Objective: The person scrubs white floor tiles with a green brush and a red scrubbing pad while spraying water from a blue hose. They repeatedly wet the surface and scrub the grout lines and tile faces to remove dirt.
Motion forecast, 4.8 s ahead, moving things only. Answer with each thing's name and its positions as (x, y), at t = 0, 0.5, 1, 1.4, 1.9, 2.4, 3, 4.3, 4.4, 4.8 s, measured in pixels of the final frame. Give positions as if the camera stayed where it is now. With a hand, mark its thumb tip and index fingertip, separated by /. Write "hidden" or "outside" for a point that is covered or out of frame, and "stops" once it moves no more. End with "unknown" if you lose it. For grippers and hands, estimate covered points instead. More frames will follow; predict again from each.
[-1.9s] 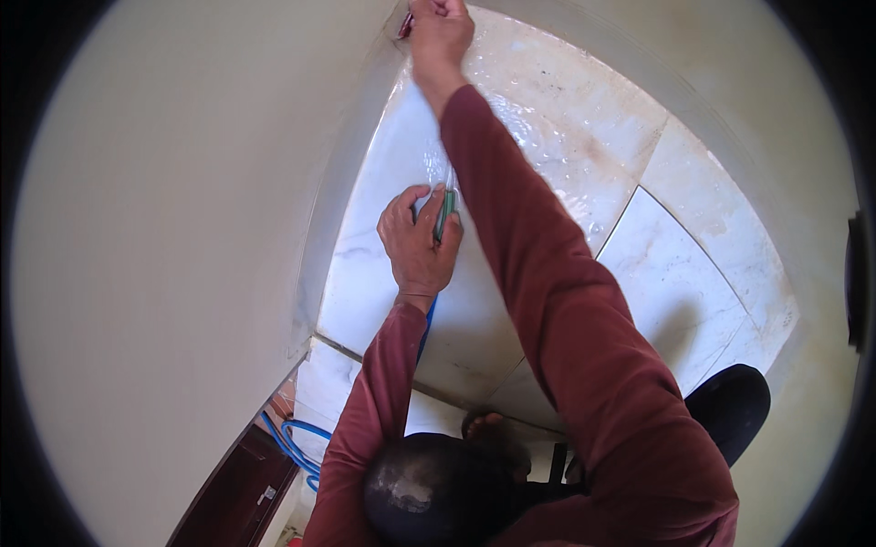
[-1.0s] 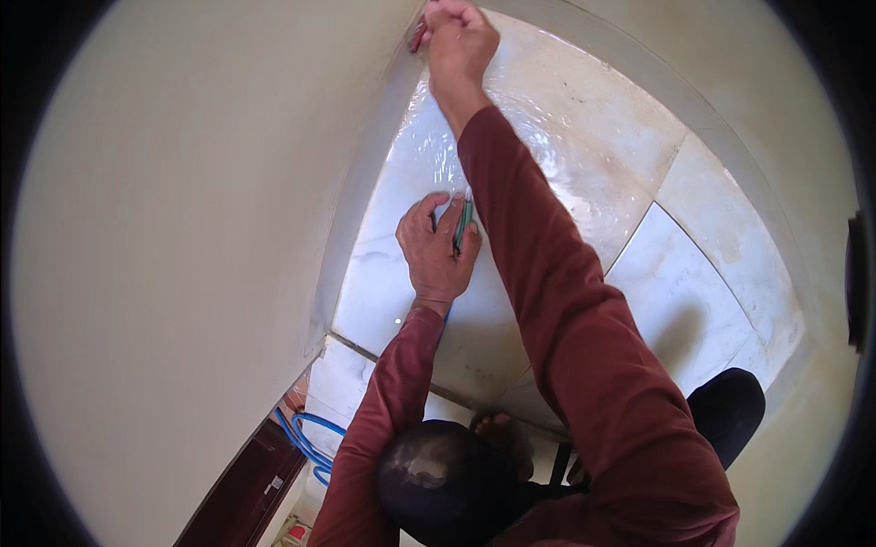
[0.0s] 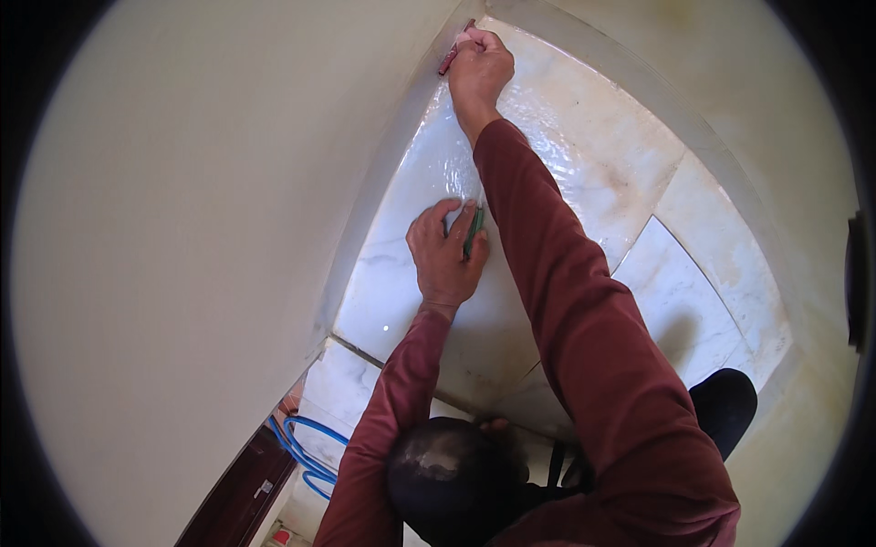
red scrubbing pad: (456, 48) (452, 42) (464, 52) (487, 23) (490, 36) (529, 53) (568, 64) (656, 168) (694, 210) (704, 233)
blue hose with green nozzle: (301, 453) (300, 452) (297, 459) (293, 460) (294, 459) (296, 462) (458, 310) (289, 455) (288, 452) (437, 244)
left hand: (476, 240)/(472, 213) (478, 236)/(472, 205) (480, 237)/(472, 204) (481, 236)/(473, 204) (485, 232)/(480, 200) (484, 230)/(477, 200) (483, 225)/(478, 195) (499, 198)/(491, 191) (527, 190)/(511, 196) (539, 183)/(519, 196)
right hand: (456, 45)/(451, 49) (456, 33)/(459, 29) (475, 33)/(466, 33) (492, 45)/(490, 39) (485, 69)/(500, 35) (493, 95)/(533, 58) (544, 102)/(577, 72) (621, 189)/(658, 168) (656, 219)/(689, 203) (674, 242)/(706, 231)

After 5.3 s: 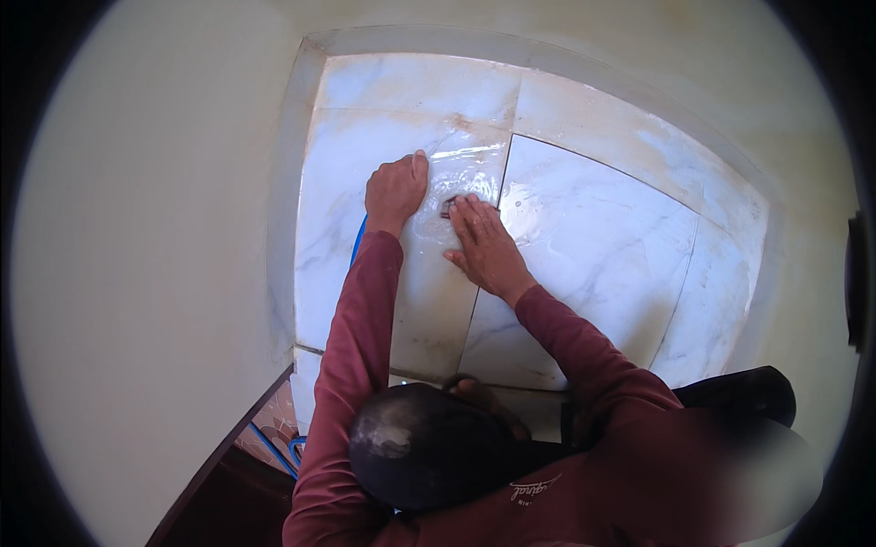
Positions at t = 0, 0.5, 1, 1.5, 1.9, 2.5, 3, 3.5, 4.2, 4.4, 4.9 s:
red scrubbing pad: (454, 206) (442, 211) (465, 125) (447, 165) (459, 169) (481, 128) (519, 84) (512, 96) (489, 114) (494, 134) (483, 132)
blue hose with green nozzle: (359, 242) (358, 241) (359, 254) (344, 287) (342, 300) (342, 298) (344, 299) (339, 303) (343, 307) (339, 315) (338, 322)
left hand: (417, 155)/(416, 171) (418, 157)/(415, 171) (419, 159)/(417, 175) (419, 166)/(414, 180) (425, 172)/(416, 186) (426, 174)/(417, 188) (432, 173)/(421, 188) (424, 176)/(415, 190) (428, 172)/(419, 186) (427, 172)/(416, 187) (419, 178)/(407, 178)
right hand: (446, 253)/(452, 207) (440, 248)/(440, 203) (455, 163)/(464, 126) (454, 174)/(452, 142) (480, 166)/(465, 156) (494, 126)/(494, 123) (520, 97)/(525, 96) (516, 99)/(521, 100) (497, 123)/(500, 120) (501, 135)/(499, 132) (488, 134)/(487, 133)

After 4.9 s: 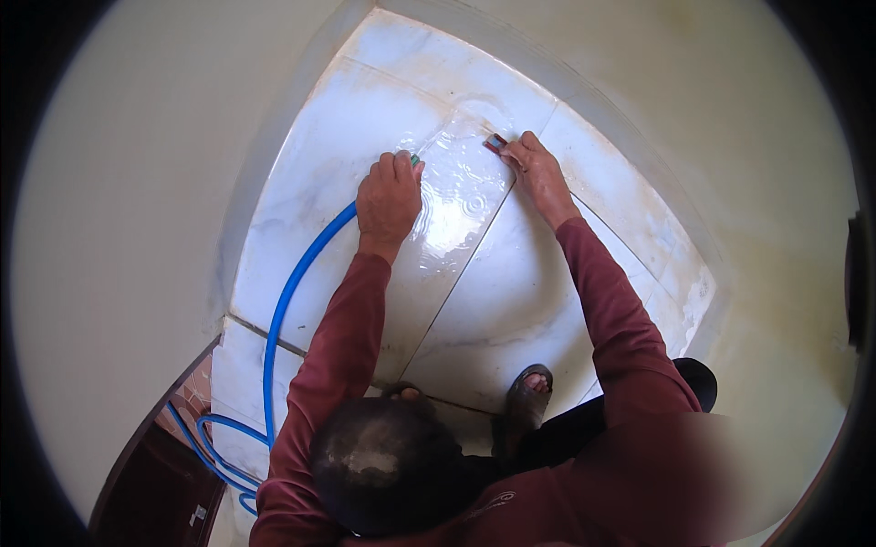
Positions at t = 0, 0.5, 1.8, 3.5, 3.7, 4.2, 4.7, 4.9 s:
red scrubbing pad: (497, 144) (484, 141) (378, 79) (334, 77) (304, 127) (388, 17) (387, 14) (387, 41)
blue hose with green nozzle: (285, 298) (280, 311) (280, 318) (285, 324) (280, 328) (283, 317) (287, 309) (281, 315)
left hand: (417, 166)/(405, 162) (418, 164)/(408, 154) (419, 161)/(409, 153) (421, 172)/(418, 163) (422, 178)/(419, 170) (426, 166)/(414, 156) (425, 164)/(415, 154) (405, 152)/(394, 146)
right hand: (501, 148)/(501, 146) (486, 144)/(485, 140) (389, 78)/(386, 77) (341, 80)/(330, 79) (328, 108)/(314, 110) (387, 28)/(380, 21) (369, 38)/(374, 18) (381, 61)/(375, 42)

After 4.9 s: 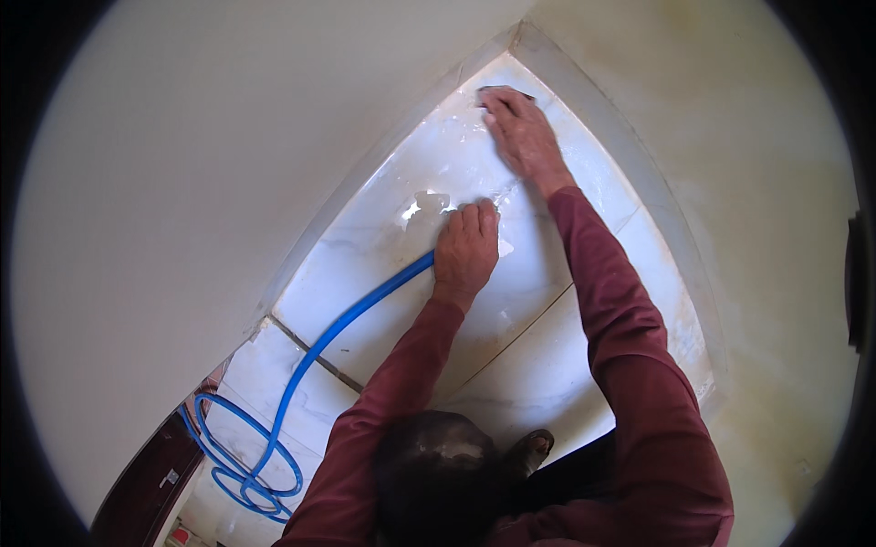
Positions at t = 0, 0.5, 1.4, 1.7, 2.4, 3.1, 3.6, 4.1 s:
red scrubbing pad: (504, 93) (501, 94) (558, 99) (573, 129) (571, 173) (534, 100) (604, 161) (676, 288)
blue hose with green nozzle: (328, 335) (330, 304) (331, 296) (335, 287) (332, 289) (341, 278) (346, 264) (351, 253)
left hand: (492, 213)/(483, 204) (440, 143)/(427, 139) (440, 142)/(429, 134) (442, 144)/(430, 134) (433, 146)/(421, 136) (440, 145)/(429, 137) (438, 142)/(425, 133) (435, 141)/(423, 131)
right hand: (493, 112)/(492, 89) (488, 122)/(490, 94) (516, 115)/(532, 88) (510, 121)/(552, 106) (523, 184)/(543, 148) (488, 121)/(520, 92) (550, 150)/(587, 132) (660, 265)/(672, 268)

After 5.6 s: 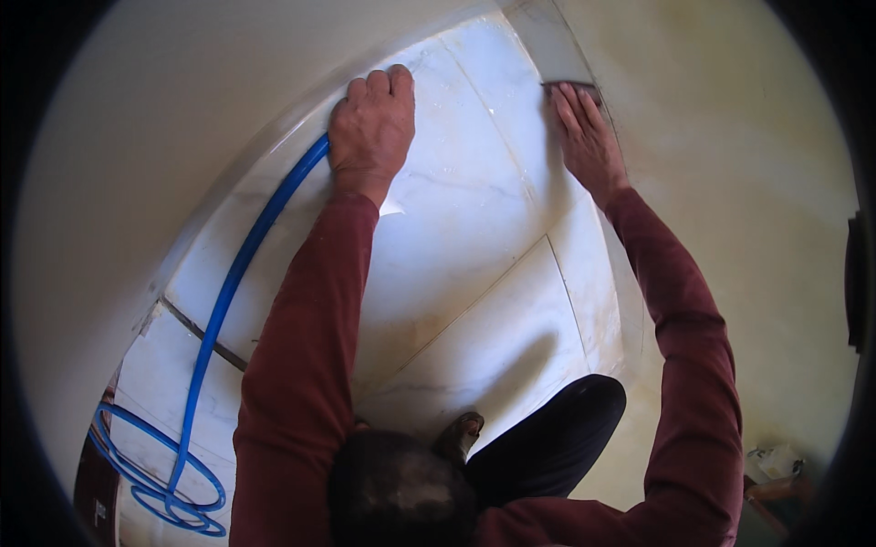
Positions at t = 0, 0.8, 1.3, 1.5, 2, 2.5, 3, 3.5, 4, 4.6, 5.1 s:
red scrubbing pad: (572, 90) (593, 114) (582, 93) (607, 140) (635, 233) (609, 200) (594, 136) (562, 70) (554, 49) outside outside
blue hose with green nozzle: (230, 284) (238, 263) (236, 260) (241, 254) (249, 236) (254, 224) (249, 233) (240, 259) (244, 250) (281, 186) (278, 187)
left hand: (408, 87)/(394, 82) (403, 84)/(391, 72) (399, 85)/(388, 73) (402, 86)/(390, 73) (399, 82)/(387, 67) (399, 81)/(386, 69) (401, 80)/(387, 69) (403, 85)/(391, 73) (406, 89)/(395, 77) (398, 98)/(389, 71) (385, 110)/(375, 83)
right hand: (564, 125)/(556, 90) (586, 160)/(584, 123) (569, 130)/(571, 93) (579, 163)/(583, 127) (608, 246)/(617, 220) (598, 227)/(599, 196) (585, 170)/(581, 136) (558, 109)/(544, 79) (545, 47)/(545, 40) outside outside

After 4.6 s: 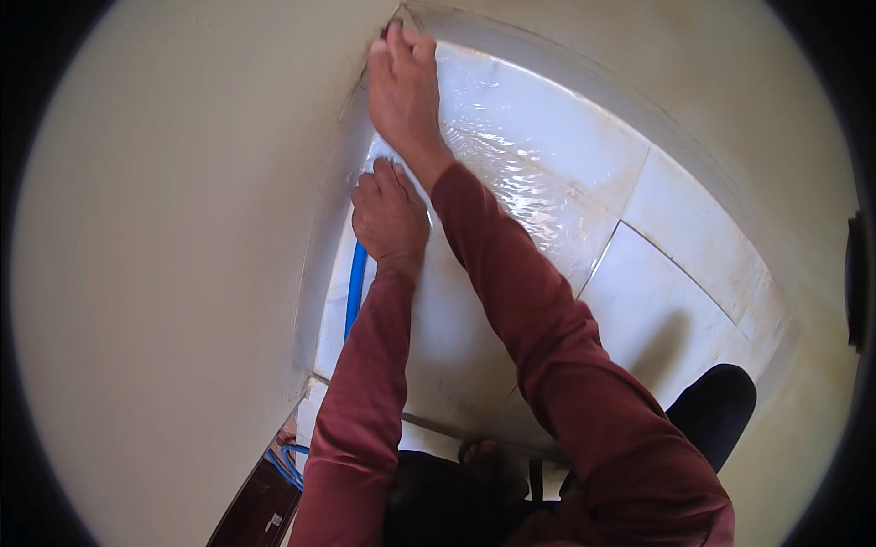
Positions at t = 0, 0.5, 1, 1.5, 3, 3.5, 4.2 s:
red scrubbing pad: (393, 29) (377, 59) (416, 47) (361, 117) (338, 252) (337, 288) (462, 124)
blue hose with green nozzle: (356, 284) (355, 285) (356, 292) (355, 301) (300, 407) stops
left hand: (409, 173)/(385, 160) (407, 187)/(385, 173) (402, 172)/(387, 163) (402, 175)/(385, 165) (415, 348)/(410, 332) (419, 334)/(407, 318) (373, 370)/(357, 355)
right hand: (375, 52)/(397, 26) (363, 72)/(390, 42) (407, 57)/(413, 50) (350, 168)/(357, 139) (314, 274)/(343, 243) (335, 304)/(335, 291) (416, 178)/(405, 148)

